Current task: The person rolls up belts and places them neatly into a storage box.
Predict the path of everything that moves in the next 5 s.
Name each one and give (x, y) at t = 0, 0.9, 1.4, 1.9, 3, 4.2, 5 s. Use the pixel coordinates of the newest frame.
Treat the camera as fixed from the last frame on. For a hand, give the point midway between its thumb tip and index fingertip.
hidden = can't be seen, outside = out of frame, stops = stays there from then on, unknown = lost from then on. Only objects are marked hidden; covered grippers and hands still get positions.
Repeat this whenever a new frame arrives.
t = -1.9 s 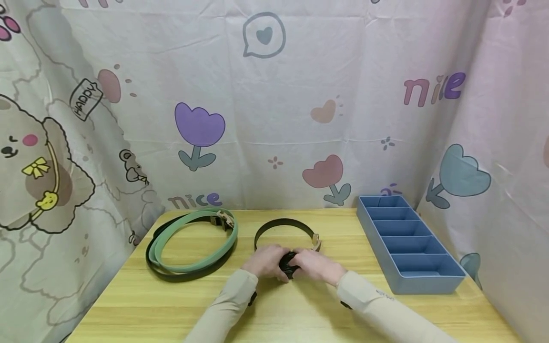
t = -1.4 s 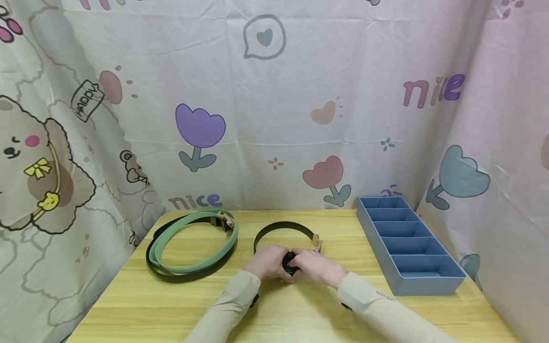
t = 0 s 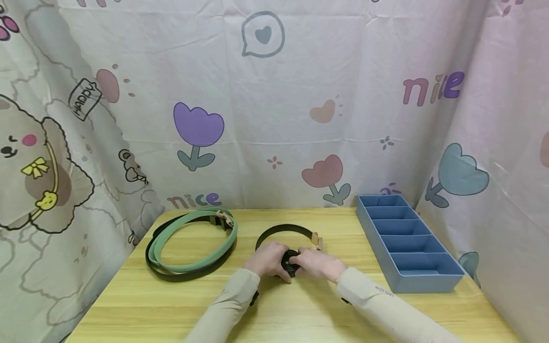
left hand: (284, 274) (285, 274) (283, 273) (282, 272) (285, 266) (286, 264) (287, 262)

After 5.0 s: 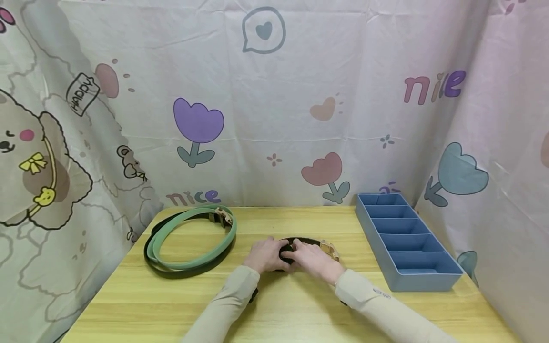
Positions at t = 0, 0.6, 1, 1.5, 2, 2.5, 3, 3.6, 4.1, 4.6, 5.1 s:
black belt with gold buckle: (288, 250) (286, 251) (289, 246) (286, 249) (287, 249) (286, 251) (289, 248) (288, 252) (292, 246) (296, 245) (309, 242)
left hand: (286, 260) (282, 258) (281, 257) (281, 259) (283, 257) (284, 256) (286, 253) (282, 259) (288, 259) (293, 258) (305, 246)
right hand: (282, 265) (282, 262) (282, 260) (285, 258) (282, 261) (284, 256) (292, 247) (289, 246) (286, 260) (286, 257) (302, 247)

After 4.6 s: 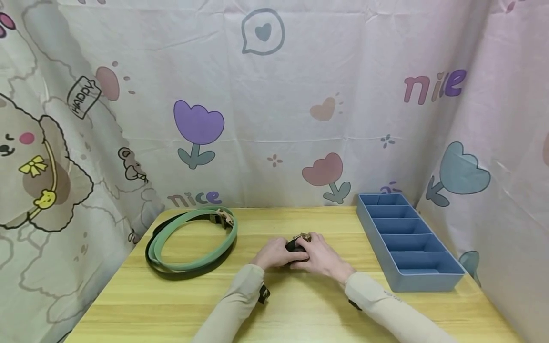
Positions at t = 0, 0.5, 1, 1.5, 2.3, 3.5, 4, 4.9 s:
black belt with gold buckle: (297, 246) (310, 243) (338, 224) (366, 215) (397, 222) hidden (391, 227) (395, 228)
left hand: (294, 259) (306, 247) (324, 230) (356, 258) (389, 276) (392, 282) (392, 281) (327, 260)
right hand: (287, 258) (302, 248) (331, 226) (362, 218) (393, 216) unknown

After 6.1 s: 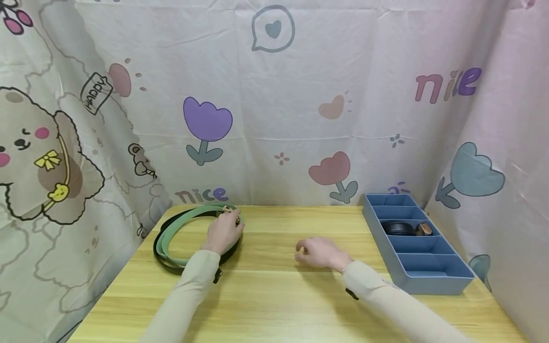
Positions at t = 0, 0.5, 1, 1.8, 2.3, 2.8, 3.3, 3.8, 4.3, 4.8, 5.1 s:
green belt with gold buckle: (199, 233) (199, 234) (196, 235) (220, 212) (269, 215) (294, 231) (311, 235) (314, 233) (318, 234) (315, 236) (311, 234)
left hand: (236, 220) (238, 215) (230, 220) (254, 221) (289, 247) (316, 261) (300, 235) (273, 226) (284, 226) (277, 236) (272, 240)
right hand: (292, 257) (275, 260) (279, 258) (286, 248) (304, 224) (313, 235) (333, 229) (337, 225) (337, 227) stops

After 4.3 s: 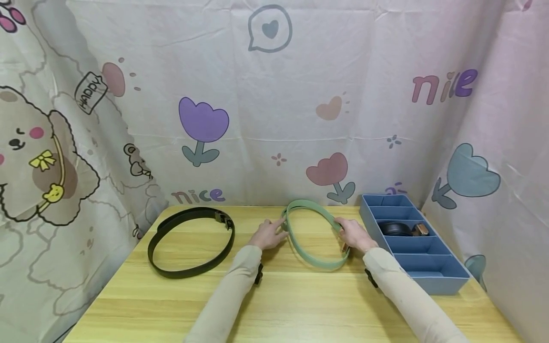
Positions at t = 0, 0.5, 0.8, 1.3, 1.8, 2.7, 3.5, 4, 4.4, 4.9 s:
left hand: (281, 227) (275, 236) (270, 241) (266, 254) (262, 254) (263, 272) (284, 279) (290, 277) (294, 280) (291, 281)
right hand: (334, 227) (334, 229) (331, 229) (333, 231) (304, 263) (309, 251) (294, 274) (295, 279) stops

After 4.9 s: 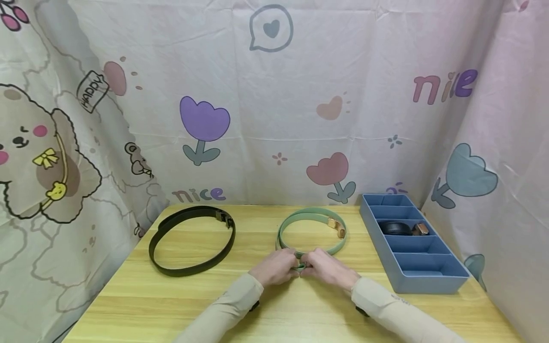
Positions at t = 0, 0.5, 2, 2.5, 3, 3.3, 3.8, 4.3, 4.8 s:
right hand: (298, 277) (296, 275) (292, 266) (295, 273) (297, 278) stops

